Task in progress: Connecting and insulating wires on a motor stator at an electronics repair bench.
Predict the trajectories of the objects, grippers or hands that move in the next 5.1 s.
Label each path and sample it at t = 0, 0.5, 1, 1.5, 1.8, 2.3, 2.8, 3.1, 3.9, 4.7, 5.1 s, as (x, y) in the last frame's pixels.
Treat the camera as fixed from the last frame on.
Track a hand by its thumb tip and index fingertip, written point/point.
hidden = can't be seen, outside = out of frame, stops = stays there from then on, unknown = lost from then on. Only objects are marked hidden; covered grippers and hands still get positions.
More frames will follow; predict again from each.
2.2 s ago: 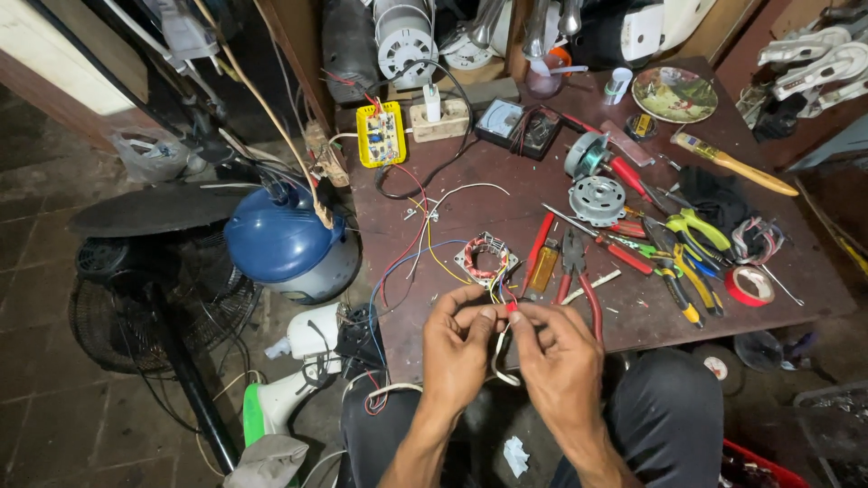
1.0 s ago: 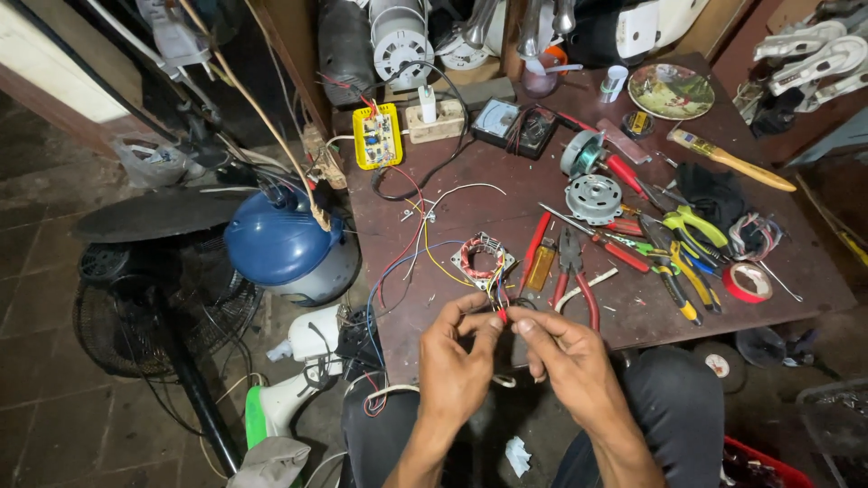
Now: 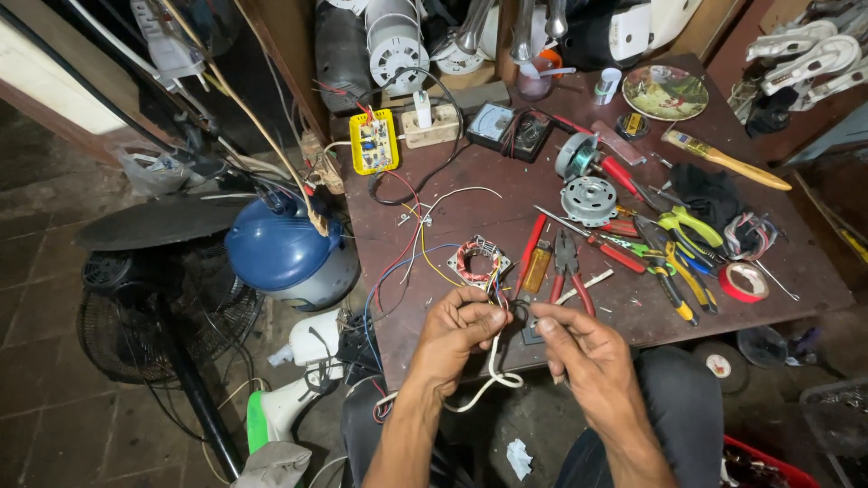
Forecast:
yellow lighter: (536, 267) (536, 267) (536, 267) (538, 271) (558, 331) (519, 360) (512, 342) (512, 343) (543, 360) (593, 379) (608, 370)
left hand: (502, 316)/(488, 299) (479, 313)/(462, 311) (489, 311)/(477, 301) (479, 317)/(476, 312) (458, 335)/(445, 309) (482, 362)/(459, 337) (480, 361)/(460, 340) (481, 362)/(462, 340) (485, 343)/(472, 335) (484, 307)/(481, 308) (476, 305)/(472, 294)
right hand: (543, 323)/(531, 307) (552, 274)/(558, 250) (528, 285)/(545, 242) (532, 287)/(547, 246) (556, 307)/(545, 273) (522, 347)/(499, 327) (517, 334)/(508, 323) (516, 329)/(509, 322) (546, 345)/(540, 310) (600, 359)/(591, 329) (614, 355)/(605, 325)

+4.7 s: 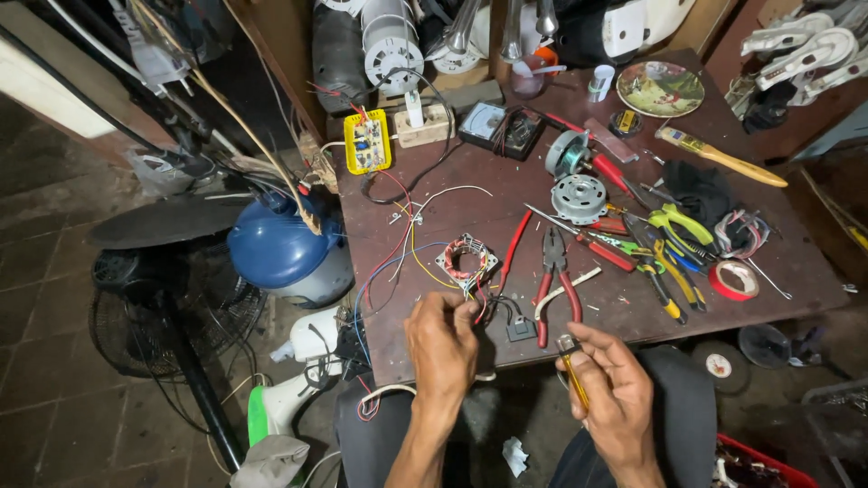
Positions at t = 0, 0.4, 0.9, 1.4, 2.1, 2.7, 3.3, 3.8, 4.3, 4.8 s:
yellow lighter: (574, 375) (588, 366) (598, 295) (621, 305) stops
bundle of thin colored wires: (403, 243) (403, 243) (403, 243) (403, 243) (404, 252) (403, 257) (397, 254) (439, 100) (455, 455) (717, 252)
left hand: (466, 305)/(463, 305) (457, 302)/(454, 292) (454, 310)/(422, 288) (349, 360)/(342, 351) (308, 416)/(307, 414) (312, 386)/(317, 382) (330, 319)/(338, 317) (259, 332)/(282, 330) (419, 442)/(435, 432) (650, 441)/(649, 393)
right hand: (580, 356)/(573, 326) (592, 352)/(585, 322) (597, 306)/(605, 280) (509, 279)/(496, 272) (424, 228)/(415, 239) (417, 248)/(413, 248) (405, 253)/(408, 248) (429, 126)/(419, 133) (471, 464)/(469, 477) (726, 314)/(691, 306)

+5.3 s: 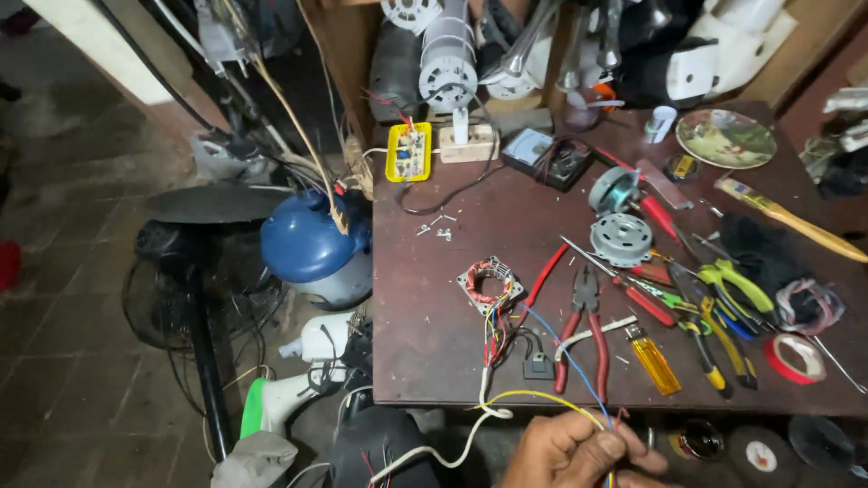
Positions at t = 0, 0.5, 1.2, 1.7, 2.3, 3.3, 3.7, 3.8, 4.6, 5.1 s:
bundle of thin colored wires: (605, 427) (633, 444) (641, 434) (625, 437) (582, 436) (544, 396) (467, 359) (458, 356) (500, 387) (604, 441)
left hand: (625, 434)/(643, 455) (636, 460)/(657, 480) (651, 482)/(650, 473) (622, 431)/(626, 424) (564, 378)/(584, 371) (539, 394)/(553, 403) (474, 354)/(495, 360) (469, 348)/(490, 355) (506, 357)/(524, 364) (538, 409)/(545, 427)
right hand: (618, 455)/(591, 428) (643, 481)/(606, 446) (637, 455)/(620, 445) (618, 462)/(599, 458) outside (593, 478)/outside (529, 487)/outside outside outside (672, 457)/(671, 472)

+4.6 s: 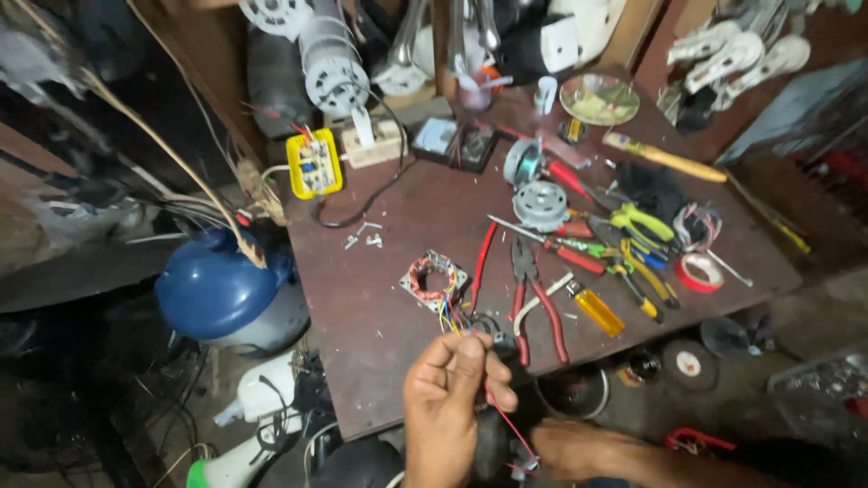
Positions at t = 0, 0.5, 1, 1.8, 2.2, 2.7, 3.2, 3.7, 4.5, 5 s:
bundle of thin colored wires: (477, 373) (582, 386) (645, 339) (480, 369) (573, 387) (578, 393) (575, 391) (566, 384) (557, 369) (628, 421)
left hand: (473, 342)/(491, 344) (520, 381)/(531, 397) (520, 361)/(536, 365) (465, 353)/(464, 331) (559, 378)/(571, 382) (565, 374)/(574, 381) (572, 373)/(590, 367) (561, 366)/(567, 358) (554, 374)/(575, 374) (623, 434)/(637, 421)
right hand: (541, 458)/(552, 464) (639, 387)/(641, 401) (656, 352)/(666, 344) (531, 441)/(525, 444) (584, 384)/(585, 390) (587, 376)/(582, 389) (571, 382)/(558, 382) (568, 391)/(560, 400) (630, 404)/(599, 381) (650, 406)/(614, 400)

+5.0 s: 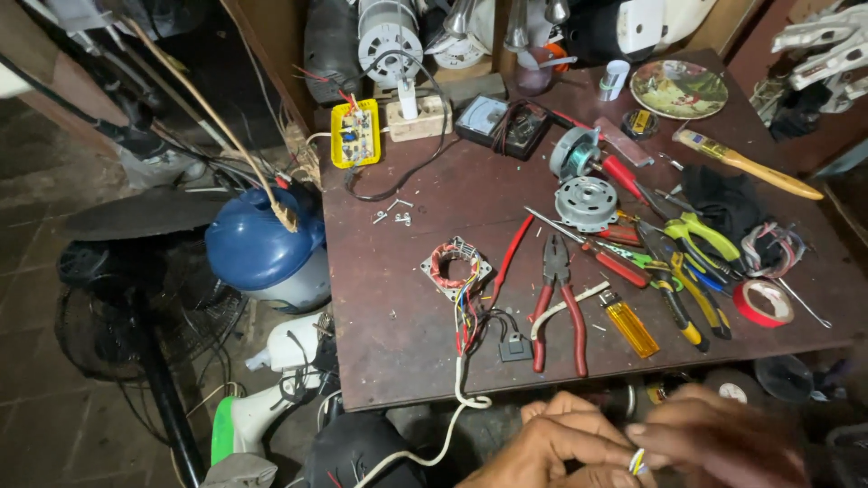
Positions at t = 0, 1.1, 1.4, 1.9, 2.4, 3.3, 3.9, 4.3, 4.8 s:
bundle of thin colored wires: (637, 461) (598, 401) (599, 393) (599, 393) (602, 416) (609, 418) (588, 409) (573, 395) (579, 397)
left hand: (628, 475)/(649, 462) (585, 399)/(570, 402) (572, 393)/(579, 399) (592, 406)/(604, 408) (599, 410)/(601, 411) (587, 423)/(598, 407) (582, 405)/(581, 390) (578, 396)/(585, 394) (586, 409)/(589, 402)
right hand: (666, 452)/(627, 434) (626, 416)/(611, 413) (607, 401)/(600, 408) (601, 421)/(596, 400) (625, 431)/(622, 439) (635, 428)/(603, 416) (599, 428)/(578, 399) (598, 403)/(584, 385) (605, 393)/(590, 383)

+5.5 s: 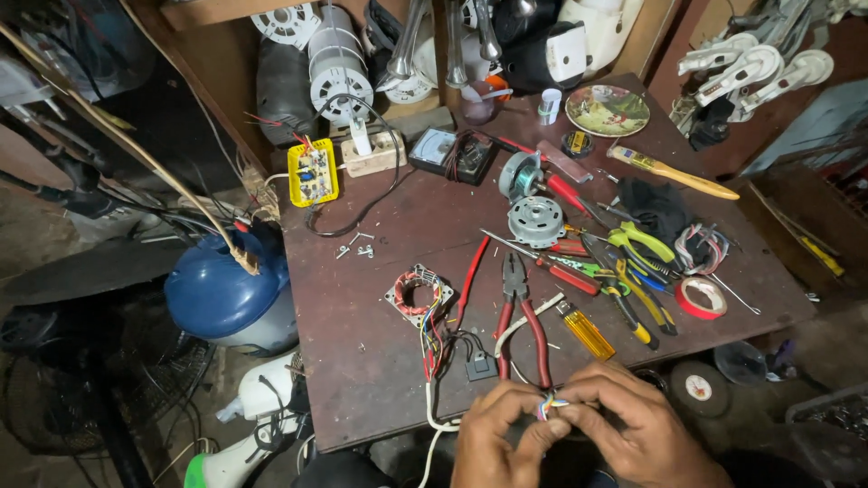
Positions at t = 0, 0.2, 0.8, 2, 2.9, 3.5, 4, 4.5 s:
bundle of thin colored wires: (549, 405) (564, 423) (556, 420) (560, 402) (558, 394) (562, 405) (557, 394) (544, 397)
left hand: (564, 414)/(553, 409) (569, 420)/(546, 420) (549, 427)/(528, 429) (552, 412)/(551, 383) (547, 397)/(553, 386) (553, 406)/(555, 398) (546, 401)/(539, 406) (540, 406)/(537, 374)
right hand: (568, 408)/(563, 408) (578, 416)/(593, 431) (591, 417)/(596, 446) (575, 427)/(552, 390) (560, 400)/(539, 400) (569, 426)/(563, 425) (585, 394)/(576, 406) (585, 404)/(558, 403)

